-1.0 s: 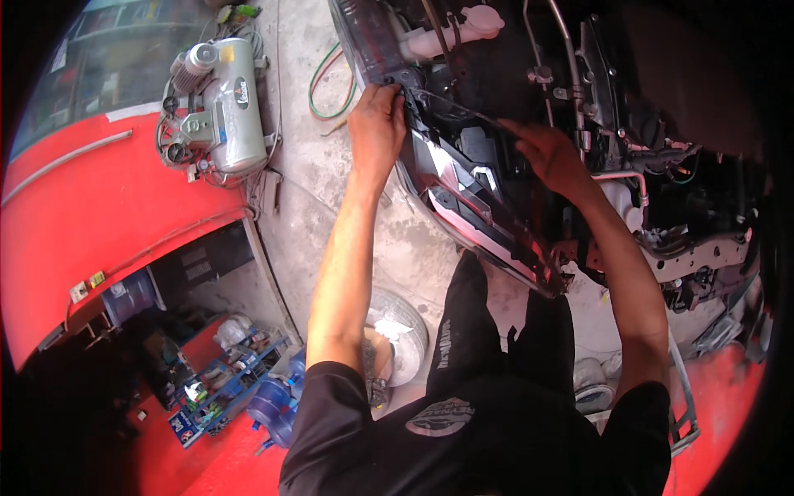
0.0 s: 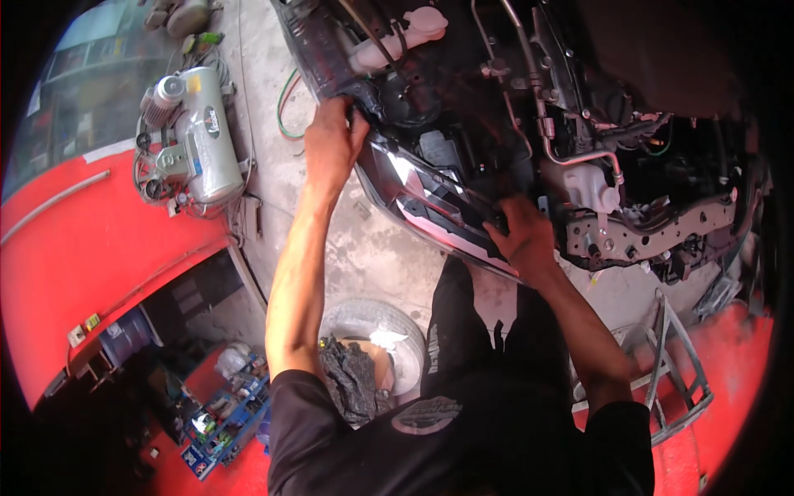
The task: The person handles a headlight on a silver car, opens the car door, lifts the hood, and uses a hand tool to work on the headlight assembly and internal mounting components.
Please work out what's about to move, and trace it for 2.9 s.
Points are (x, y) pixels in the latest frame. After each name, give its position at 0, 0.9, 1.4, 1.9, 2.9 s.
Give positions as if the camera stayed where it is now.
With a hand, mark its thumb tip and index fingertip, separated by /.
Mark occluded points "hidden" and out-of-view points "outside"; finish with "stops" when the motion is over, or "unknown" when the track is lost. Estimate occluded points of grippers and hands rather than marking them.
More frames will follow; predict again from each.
car headlight assembly: (432, 201) (449, 210) (450, 198) (434, 195) (437, 204)
small dark bolt: hidden hidden (579, 236) (579, 185) (338, 173)
left hand: (357, 110)/(346, 100) (549, 248)/(554, 232) (581, 241)/(580, 230) (571, 195)/(571, 178) (336, 180)/(336, 175)
right hand: (490, 225)/(502, 204) (501, 223)/(494, 217) (471, 223)/(473, 202) (475, 216)/(485, 201) (491, 221)/(504, 200)

